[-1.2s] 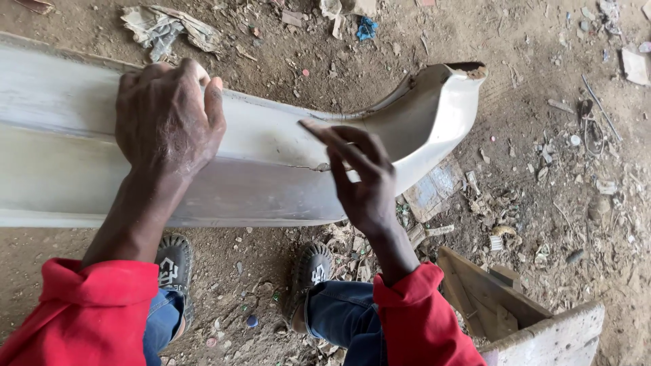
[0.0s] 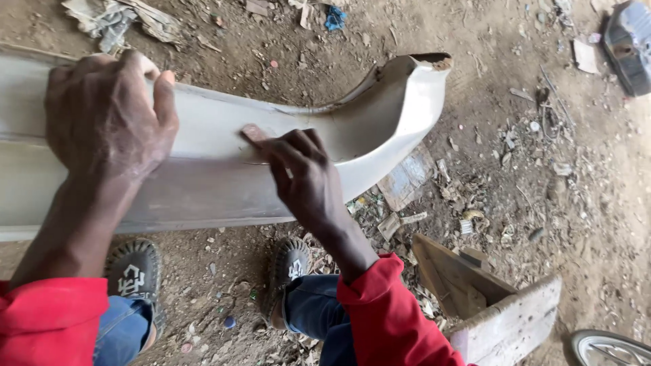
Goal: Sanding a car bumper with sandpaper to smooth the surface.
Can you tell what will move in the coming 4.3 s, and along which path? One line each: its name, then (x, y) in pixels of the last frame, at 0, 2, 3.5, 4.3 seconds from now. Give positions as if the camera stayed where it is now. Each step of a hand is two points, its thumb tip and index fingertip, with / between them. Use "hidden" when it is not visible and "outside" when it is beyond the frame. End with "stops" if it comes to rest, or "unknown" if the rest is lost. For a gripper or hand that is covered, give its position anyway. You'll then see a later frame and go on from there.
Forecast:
small folded sandpaper piece: (253, 135) (244, 158) (331, 150) (305, 147)
silver car bumper: (198, 163) (199, 157) (207, 153) (198, 142)
left hand: (168, 76)/(147, 85) (162, 64)/(150, 86) (179, 68)/(160, 82) (167, 57)/(146, 56)
right hand: (267, 153)/(262, 147) (291, 169)/(280, 159) (340, 167)/(334, 151) (327, 156)/(308, 150)

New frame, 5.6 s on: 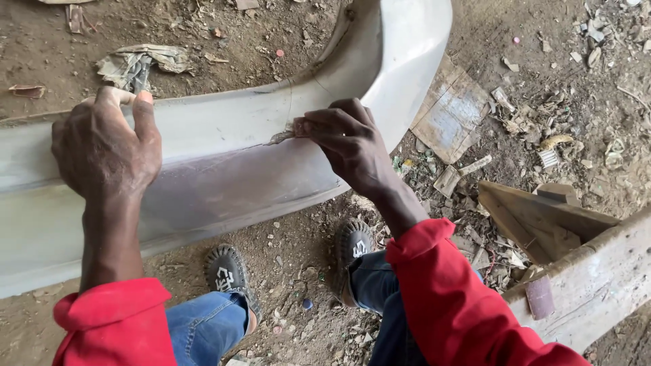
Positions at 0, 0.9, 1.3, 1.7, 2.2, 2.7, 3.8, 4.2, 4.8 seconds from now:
small folded sandpaper piece: (299, 127) (303, 140) (278, 141) (254, 147) (301, 131) (265, 149) (300, 136) (311, 134) (301, 143)
right hand: (307, 134)/(297, 126) (316, 145)/(307, 139) (288, 147)/(272, 143) (265, 155)/(255, 147) (306, 142)/(300, 131) (276, 158)/(263, 158) (306, 143)/(298, 137) (320, 146)/(312, 132) (312, 157)/(302, 145)

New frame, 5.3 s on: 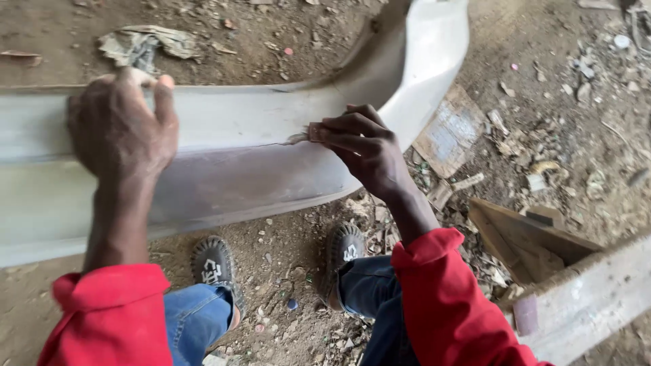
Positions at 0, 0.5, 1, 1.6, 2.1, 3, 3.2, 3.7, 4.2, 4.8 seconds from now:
small folded sandpaper piece: (314, 132) (326, 131) (307, 133) (310, 134) (293, 135) (280, 139) (267, 139) (258, 141) (272, 137) (248, 139)
right hand: (321, 142)/(315, 133) (334, 142)/(330, 134) (316, 149)/(308, 134) (320, 149)/(311, 132) (301, 147)/(290, 134) (290, 154)/(278, 140) (279, 152)/(270, 142) (268, 152)/(261, 145) (282, 152)/(275, 141) (266, 150)/(251, 139)

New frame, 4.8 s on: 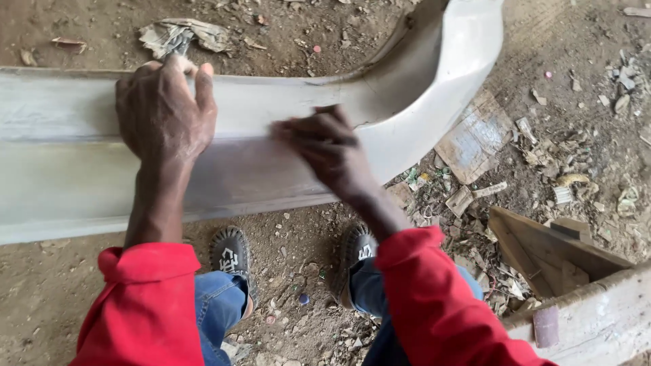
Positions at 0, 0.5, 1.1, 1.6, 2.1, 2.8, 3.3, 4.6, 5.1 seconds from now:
small folded sandpaper piece: (277, 130) (316, 128) (271, 122) (401, 73) (405, 96) (422, 69) (382, 143) (353, 95) (333, 131)
silver car bumper: (237, 141) (238, 140) (229, 135) (236, 135) (231, 139) (232, 121) (238, 122) (243, 142) (247, 148)
left hand: (205, 66)/(192, 77) (206, 64)/(192, 74) (203, 64)/(182, 76) (204, 66)/(186, 73) (203, 65)/(183, 78) (203, 45)/(184, 59) (205, 47)/(188, 66) (215, 72)/(198, 86) (216, 79)/(198, 96)
right hand: (294, 142)/(280, 131) (322, 142)/(318, 137) (281, 138)/(275, 123) (396, 91)/(406, 71) (418, 106)/(410, 90) (433, 86)/(438, 64) (381, 150)/(397, 132) (361, 101)/(359, 92) (338, 142)/(333, 135)

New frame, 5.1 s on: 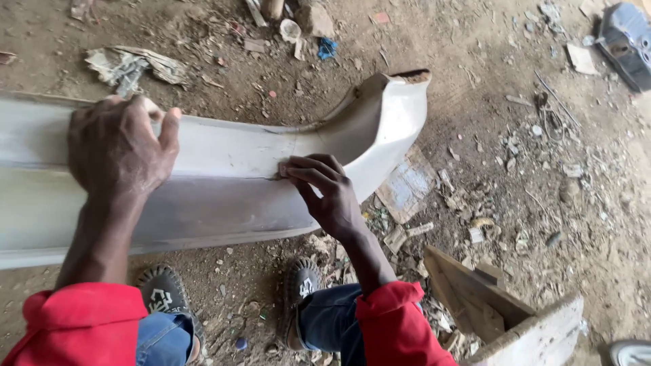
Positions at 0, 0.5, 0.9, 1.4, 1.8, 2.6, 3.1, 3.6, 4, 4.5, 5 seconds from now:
small folded sandpaper piece: (285, 168) (294, 178) (281, 174) (284, 175) (272, 172) (260, 167) (258, 167) (260, 169) (284, 173) (287, 174) (290, 171)
silver car bumper: (198, 178) (194, 184) (188, 181) (53, 183) (58, 180) (193, 179) (55, 169) (57, 176) (51, 173) (56, 177) (64, 172)
right hand: (288, 177)/(285, 171) (302, 189)/(293, 176) (297, 189)/(277, 176) (289, 182)/(285, 181) (274, 181)/(269, 181) (267, 181)/(261, 172) (261, 174)/(254, 175) (263, 186)/(257, 173) (288, 189)/(283, 175) (294, 187)/(287, 175) (295, 179)/(288, 179)

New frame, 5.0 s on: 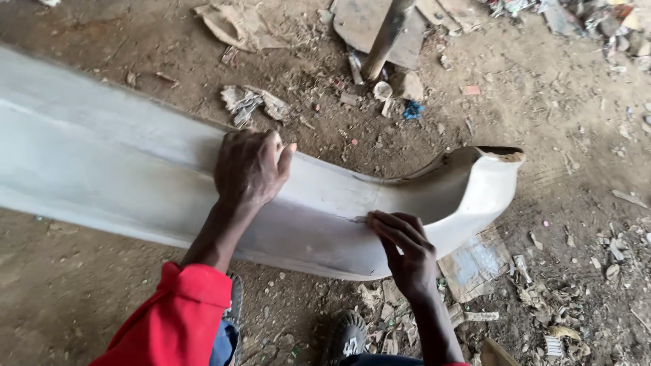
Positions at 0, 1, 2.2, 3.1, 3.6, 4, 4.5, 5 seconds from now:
small folded sandpaper piece: (370, 219) (370, 215) (361, 219) (383, 225) (372, 221) (360, 215) (363, 214) (346, 215)
right hand: (373, 227)/(368, 225) (369, 233)/(368, 217) (361, 235)/(359, 221) (387, 238)/(386, 228) (372, 235)/(367, 222) (365, 226)/(359, 222) (369, 224)/(363, 218) (355, 225)/(348, 219)

